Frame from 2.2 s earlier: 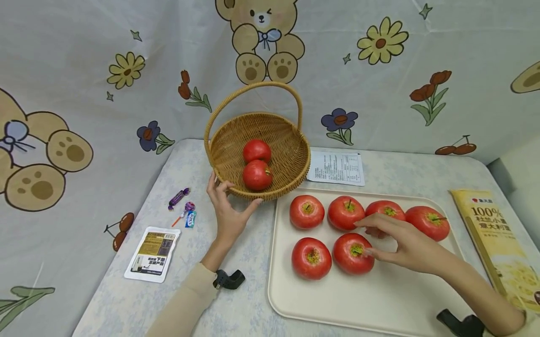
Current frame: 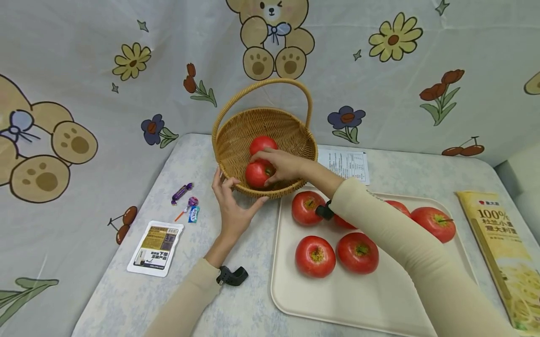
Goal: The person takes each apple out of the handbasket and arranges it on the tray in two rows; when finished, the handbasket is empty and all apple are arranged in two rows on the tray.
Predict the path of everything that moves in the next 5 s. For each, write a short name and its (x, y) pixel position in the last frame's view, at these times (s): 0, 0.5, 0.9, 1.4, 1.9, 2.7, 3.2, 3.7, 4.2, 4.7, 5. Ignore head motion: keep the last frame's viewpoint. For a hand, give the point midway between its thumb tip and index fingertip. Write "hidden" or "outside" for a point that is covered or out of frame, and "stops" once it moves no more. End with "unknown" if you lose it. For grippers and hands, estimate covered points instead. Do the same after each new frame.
red apple: (259, 174) (258, 174) (259, 175) (289, 163) (349, 181) (411, 250) (409, 263) (405, 264) (400, 263) stops
right hand: (261, 175) (257, 177) (257, 176) (288, 166) (349, 187) (408, 257) (405, 265) (400, 266) (396, 236) (335, 186) (308, 161)

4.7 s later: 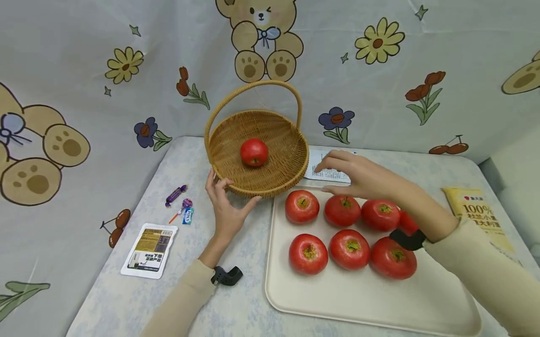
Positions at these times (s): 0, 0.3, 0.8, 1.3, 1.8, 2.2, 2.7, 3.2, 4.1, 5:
red apple: (254, 153) (254, 153) (254, 153) (253, 151) (254, 154) (255, 154) (264, 142) (289, 143) (387, 197) (443, 259)
right hand: (325, 184) (298, 161) (268, 155) (256, 153) (255, 155) (256, 156) (265, 143) (295, 144) (398, 200) (458, 257)

